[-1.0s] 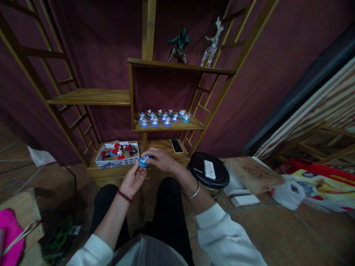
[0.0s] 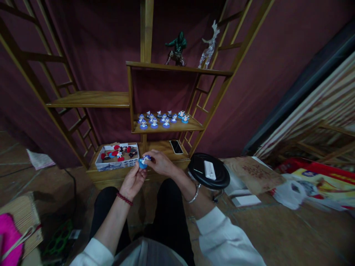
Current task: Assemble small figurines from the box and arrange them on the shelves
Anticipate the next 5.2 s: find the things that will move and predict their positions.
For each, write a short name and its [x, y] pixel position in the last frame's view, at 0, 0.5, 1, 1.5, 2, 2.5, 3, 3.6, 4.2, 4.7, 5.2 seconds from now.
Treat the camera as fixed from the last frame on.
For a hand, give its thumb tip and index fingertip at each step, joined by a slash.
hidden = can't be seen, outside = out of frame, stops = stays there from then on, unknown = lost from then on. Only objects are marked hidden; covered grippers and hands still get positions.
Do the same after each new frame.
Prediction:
small purple and white figurine with light blue base: [143, 162] [144, 162] [145, 164] [147, 165] [146, 159] [149, 157] [151, 156] [156, 157] [150, 160] [155, 157] [166, 152]
left hand: [138, 163]/[141, 163] [140, 163]/[142, 163] [140, 164]/[143, 164] [141, 165]/[145, 165] [142, 160]/[144, 161] [144, 159]/[147, 159] [146, 160]/[150, 158] [151, 160]/[155, 159] [145, 163]/[148, 162] [150, 160]/[153, 158] [160, 155]/[164, 153]
right hand: [145, 161]/[143, 157] [146, 162]/[144, 157] [146, 164]/[143, 159] [148, 165]/[143, 162] [148, 160]/[145, 152] [149, 157]/[146, 150] [152, 158]/[149, 148] [157, 158]/[155, 152] [150, 160]/[147, 152] [157, 158]/[154, 149] [168, 153]/[165, 143]

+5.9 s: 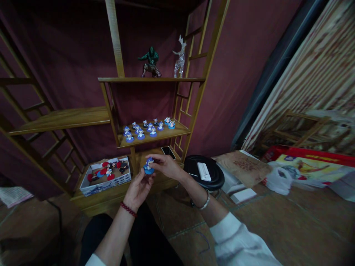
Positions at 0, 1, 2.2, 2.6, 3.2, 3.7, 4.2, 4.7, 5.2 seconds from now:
small purple and white figurine with light blue base: [149, 166] [144, 169] [152, 163] [158, 162] [165, 148] [169, 138] [167, 132] stops
left hand: [145, 170]/[148, 168] [141, 173]/[142, 172] [148, 168]/[149, 167] [155, 168]/[155, 166] [161, 155]/[161, 149] [170, 149]/[169, 139] [168, 147]/[167, 136] [170, 146]/[172, 137] [168, 145]/[169, 136]
right hand: [150, 165]/[145, 158] [142, 170]/[140, 164] [152, 173]/[151, 154] [157, 170]/[156, 154] [163, 155]/[163, 143] [166, 144]/[167, 133] [165, 137]/[165, 126] [166, 137]/[166, 126] [164, 136]/[162, 129]

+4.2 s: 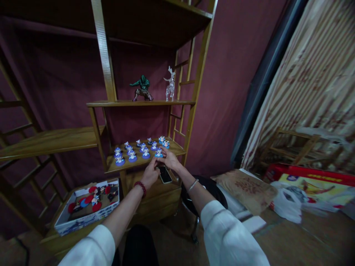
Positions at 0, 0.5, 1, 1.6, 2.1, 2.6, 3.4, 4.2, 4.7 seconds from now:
right hand: [157, 159]/[158, 147] [158, 159]/[159, 146] [156, 157]/[155, 149] [158, 157]/[158, 153] stops

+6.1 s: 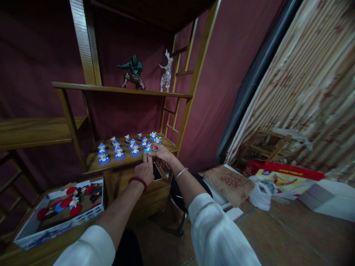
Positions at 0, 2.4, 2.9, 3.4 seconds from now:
right hand: [148, 154]/[148, 146] [125, 200]/[125, 197] [112, 195]/[111, 195] [91, 213]/[88, 211]

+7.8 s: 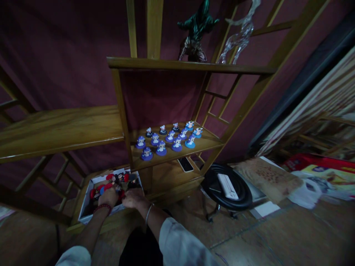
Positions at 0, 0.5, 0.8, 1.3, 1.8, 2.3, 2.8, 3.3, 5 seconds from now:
left hand: [115, 192]/[117, 188] [127, 193]/[126, 194] unknown
right hand: [124, 202]/[125, 202] [133, 194]/[128, 193] [165, 175]/[158, 171] [181, 131]/[175, 126] [175, 137]/[167, 133] [174, 137]/[167, 135] [174, 137]/[167, 134] [185, 132]/[177, 127] [185, 131]/[180, 126]

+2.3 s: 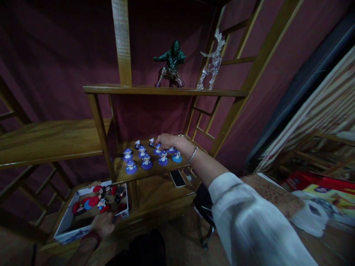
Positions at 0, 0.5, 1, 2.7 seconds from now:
right hand: [161, 150]/[154, 147] [160, 150]/[154, 146] [171, 146]/[164, 140] [171, 144]/[167, 139]

